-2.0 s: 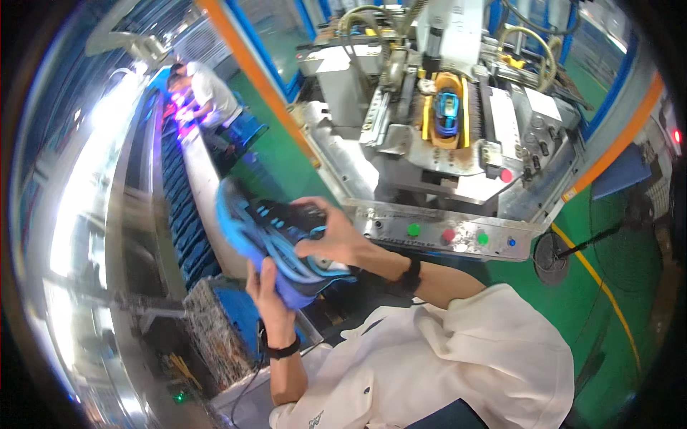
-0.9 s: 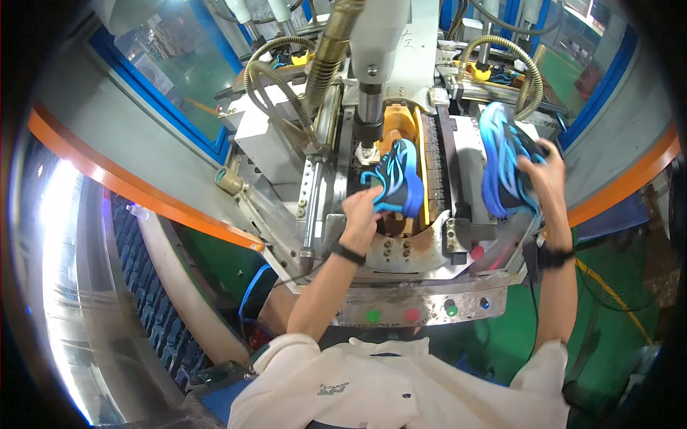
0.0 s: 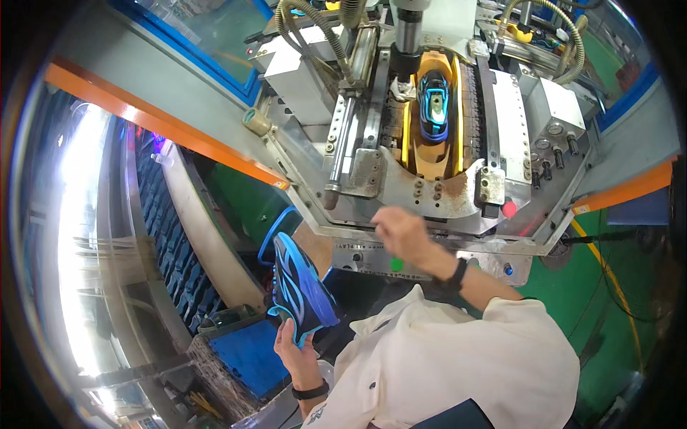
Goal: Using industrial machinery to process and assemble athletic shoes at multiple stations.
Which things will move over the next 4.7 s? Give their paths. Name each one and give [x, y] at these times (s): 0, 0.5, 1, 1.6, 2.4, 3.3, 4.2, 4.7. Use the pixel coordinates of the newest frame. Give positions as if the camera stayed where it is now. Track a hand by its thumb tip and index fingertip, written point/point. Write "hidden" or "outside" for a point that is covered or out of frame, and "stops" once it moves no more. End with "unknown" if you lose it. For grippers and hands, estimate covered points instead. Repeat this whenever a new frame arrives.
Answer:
black and blue sneaker: [302, 287] [319, 299] [331, 304] [326, 384] outside stops
black and blue sneaker: hidden hidden hidden hidden outside outside [339, 272] [557, 205]
black and blue sneaker: hidden hidden hidden hidden hidden hidden [460, 179] [439, 106]
left hand: [286, 323]/[287, 318] [307, 335]/[308, 329] [320, 338]/[323, 333] [333, 400]/[334, 394] [341, 427]/outside outside [343, 312]/[319, 270] [436, 115]/[413, 109]
right hand: [381, 226]/[379, 219] [373, 246]/[372, 238] outside [222, 184]/[215, 151] [141, 416]/[128, 405] outside [368, 304]/[378, 245] [569, 245]/[584, 217]

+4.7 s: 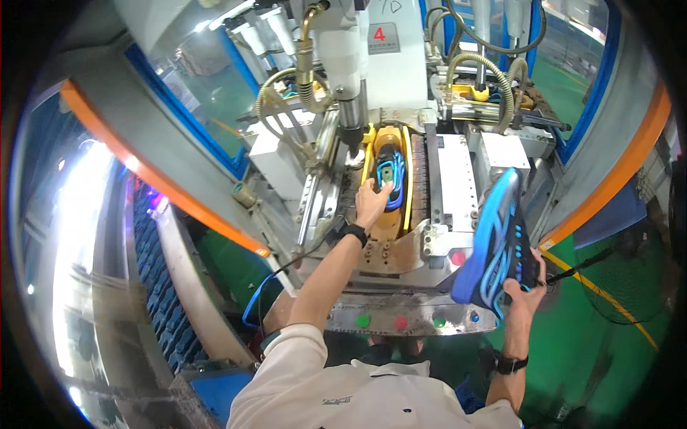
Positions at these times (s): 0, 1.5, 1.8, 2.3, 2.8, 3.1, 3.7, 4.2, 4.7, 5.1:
black and blue sneaker: [497, 245] [389, 175] [389, 175] [389, 175] hidden hidden hidden hidden hidden hidden
black and blue sneaker: [390, 177] [279, 317] [284, 330] [289, 365] outside outside outside stops
black and blue sneaker: hidden hidden hidden hidden [115, 416] [115, 416] [115, 416] hidden [132, 419] [224, 342]
left hand: [390, 185]/[372, 182] [261, 349]/[261, 348] [268, 359]/[269, 359] [291, 390]/[293, 384] outside outside outside outside outside/[153, 419] [223, 371]/[220, 338]
right hand: [508, 277]/[529, 249] [343, 307]/[342, 301] [347, 313]/[346, 307] [353, 305]/[349, 299] [294, 296]/[289, 290] [138, 380]/[130, 382] [110, 403]/[107, 417] unknown

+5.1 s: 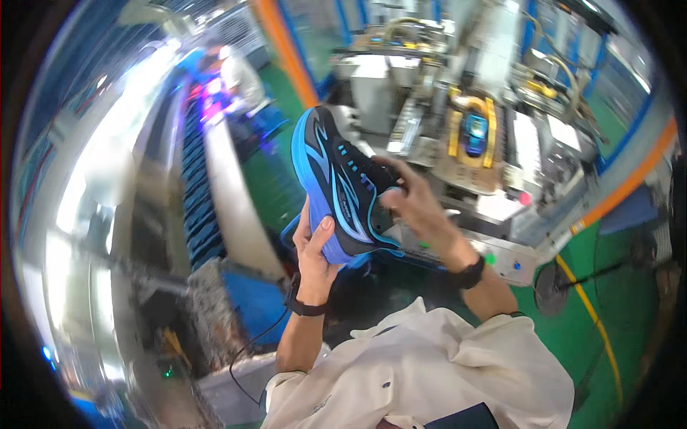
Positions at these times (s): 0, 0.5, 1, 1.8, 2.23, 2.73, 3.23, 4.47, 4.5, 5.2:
black and blue sneaker: [341, 188] [524, 164] [556, 153] [471, 123] [474, 124] [474, 124] [474, 124] hidden hidden hidden
black and blue sneaker: [474, 133] [474, 133] [475, 127] [368, 163] [389, 182] [399, 204] [347, 327] outside outside outside
black and blue sneaker: hidden hidden hidden hidden hidden hidden hidden [96, 381] [98, 383] [112, 386]
left hand: [329, 220]/[326, 191] [476, 138]/[462, 132] [467, 132]/[462, 132] [336, 209]/[335, 209] [347, 229]/[346, 228] [357, 260]/[356, 256] [352, 338]/[351, 336] outside outside [282, 385]/[286, 384]
right hand: [384, 185]/[381, 161] [534, 177]/[543, 166] [567, 159]/[578, 154] [469, 128]/[480, 111] [407, 239]/[407, 232] [404, 241]/[404, 233] [415, 231]/[411, 224] [94, 367]/[85, 355] [97, 369]/[87, 357] [110, 383]/[99, 372]

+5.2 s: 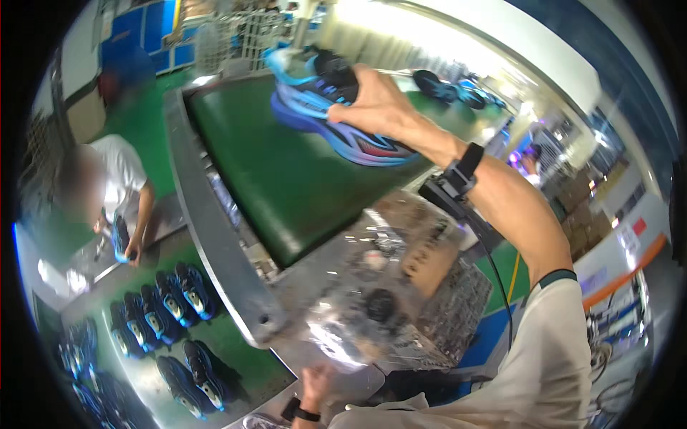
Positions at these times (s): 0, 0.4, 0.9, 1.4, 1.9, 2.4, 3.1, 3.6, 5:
black and blue sneaker: [333, 110] [545, 300] [565, 396] outside hidden [545, 414] stops
black and blue sneaker: hidden hidden [590, 418] [566, 418] [562, 415] [577, 384] [549, 393] [553, 398] hidden
left hand: [333, 363]/[335, 366] [448, 343]/[474, 345] [556, 396]/[556, 389] [555, 416]/[551, 410] [551, 411]/[548, 411] [544, 380]/[540, 379] [522, 380]/[517, 380] [517, 396]/[510, 392] [486, 393]/[476, 382]
right hand: [344, 110]/[352, 86] [561, 300]/[584, 261] [567, 419]/[570, 402] outside unknown

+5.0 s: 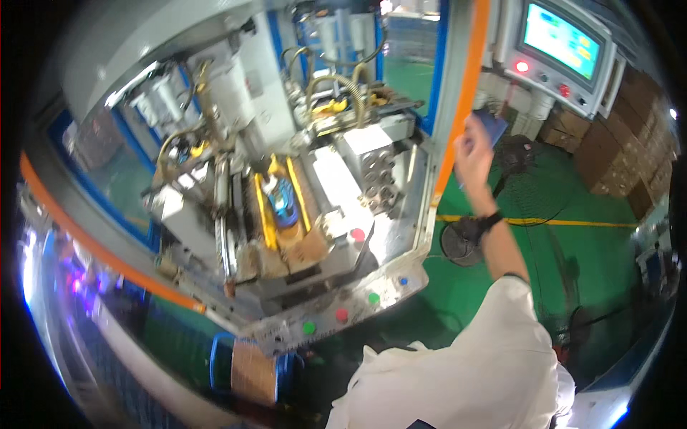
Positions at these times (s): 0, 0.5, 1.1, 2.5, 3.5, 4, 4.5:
left hand: [271, 344]/[264, 350] [264, 284]/[255, 292] [250, 280]/[237, 290] outside outside outside outside
right hand: [456, 145]/[463, 126] [547, 42]/[556, 26] [554, 44]/[562, 27] unknown

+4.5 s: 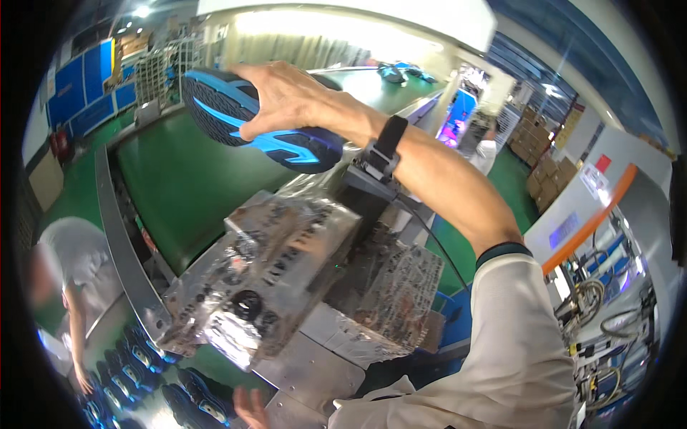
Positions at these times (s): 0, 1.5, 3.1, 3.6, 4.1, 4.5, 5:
black and blue sneaker: hidden [557, 366] [511, 354] [491, 367] [466, 389] [354, 406] [212, 388]
black and blue sneaker: [263, 120] outside [568, 367] [568, 367] [568, 367] hidden hidden
left hand: [249, 394]/[241, 386] [556, 372]/[554, 360] [508, 356]/[503, 353] [479, 390]/[483, 374] [454, 405]/[448, 401] [343, 424]/[336, 421] [225, 398]/[214, 401]
right hand: [248, 134]/[235, 84] outside [492, 380]/[493, 377] [503, 377]/[507, 372] [610, 394]/[622, 383] [588, 355]/[615, 343] [316, 173]/[267, 155]

